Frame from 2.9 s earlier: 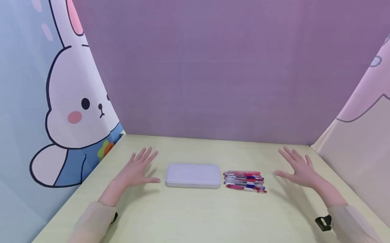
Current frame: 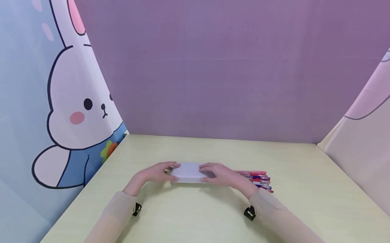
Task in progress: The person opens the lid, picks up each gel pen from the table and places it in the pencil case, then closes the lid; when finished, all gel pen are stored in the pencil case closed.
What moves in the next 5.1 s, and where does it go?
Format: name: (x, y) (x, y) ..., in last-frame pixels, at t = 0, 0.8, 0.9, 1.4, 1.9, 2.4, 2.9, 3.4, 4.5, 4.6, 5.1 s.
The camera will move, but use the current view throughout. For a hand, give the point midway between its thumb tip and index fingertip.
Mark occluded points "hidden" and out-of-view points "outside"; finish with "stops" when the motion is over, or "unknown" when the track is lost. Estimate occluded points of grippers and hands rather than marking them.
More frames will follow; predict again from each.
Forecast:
left hand: (177, 172) (177, 167) (177, 167) (177, 167) (177, 168) (172, 169) (173, 180) (173, 181) (173, 181) (172, 180) (174, 177)
right hand: (199, 176) (198, 168) (198, 168) (198, 167) (198, 168) (200, 163) (207, 154) (219, 150) (222, 152) stops

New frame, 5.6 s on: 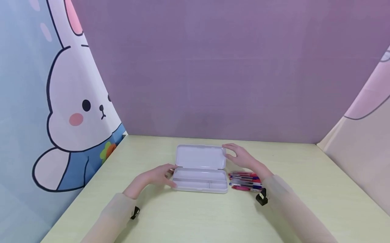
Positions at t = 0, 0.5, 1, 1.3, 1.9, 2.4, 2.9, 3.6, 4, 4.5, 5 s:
pink gel pen: (250, 171) (250, 171) (250, 171) (250, 171) (250, 171) (250, 171) (250, 170) (252, 169) (252, 163) (241, 162) (228, 160)
right hand: (223, 150) (234, 150) (245, 153) (250, 157) (258, 166) (257, 172) (257, 170) (260, 170) (260, 165) (248, 163) (237, 162)

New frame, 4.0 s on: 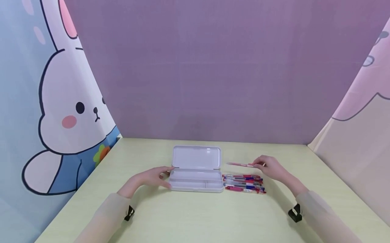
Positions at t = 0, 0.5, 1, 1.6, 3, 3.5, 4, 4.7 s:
pink gel pen: (244, 165) (234, 164) (221, 162) (207, 165) (199, 172) stops
right hand: (252, 167) (241, 165) (230, 164) (214, 166) (206, 171) (206, 173) (208, 172) (212, 168)

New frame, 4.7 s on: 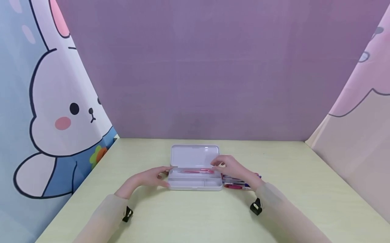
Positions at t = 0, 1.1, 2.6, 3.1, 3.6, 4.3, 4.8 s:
clear gel pen with red cap: hidden (241, 174) (241, 174) (240, 173) (240, 173) (241, 170) (240, 165)
right hand: (210, 167) (236, 165) (249, 173) (250, 173) (252, 173) (253, 172) (253, 168)

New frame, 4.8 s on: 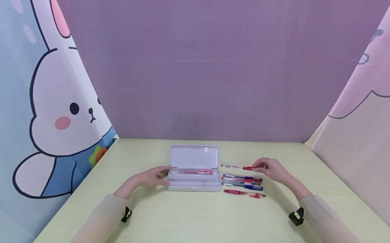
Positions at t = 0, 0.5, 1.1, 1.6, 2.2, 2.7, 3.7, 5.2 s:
clear gel pen with red cap: (239, 167) (232, 167) (219, 168) (208, 171) (198, 173) stops
right hand: (253, 169) (245, 169) (232, 169) (221, 170) (209, 173) (205, 174) (207, 174) (227, 168)

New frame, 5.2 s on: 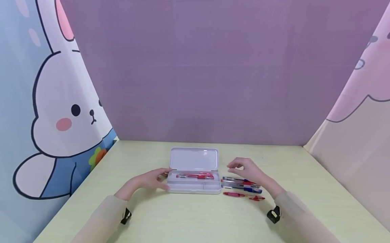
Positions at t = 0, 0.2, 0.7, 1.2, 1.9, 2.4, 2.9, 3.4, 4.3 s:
clear gel pen with blue cap: (241, 180) (241, 180) (241, 180) (241, 180) (241, 180) (242, 178) (242, 178) (242, 177) (232, 170)
right hand: (226, 170) (231, 171) (241, 173) (248, 175) (250, 179) (251, 180) (253, 181) (254, 177) (244, 171)

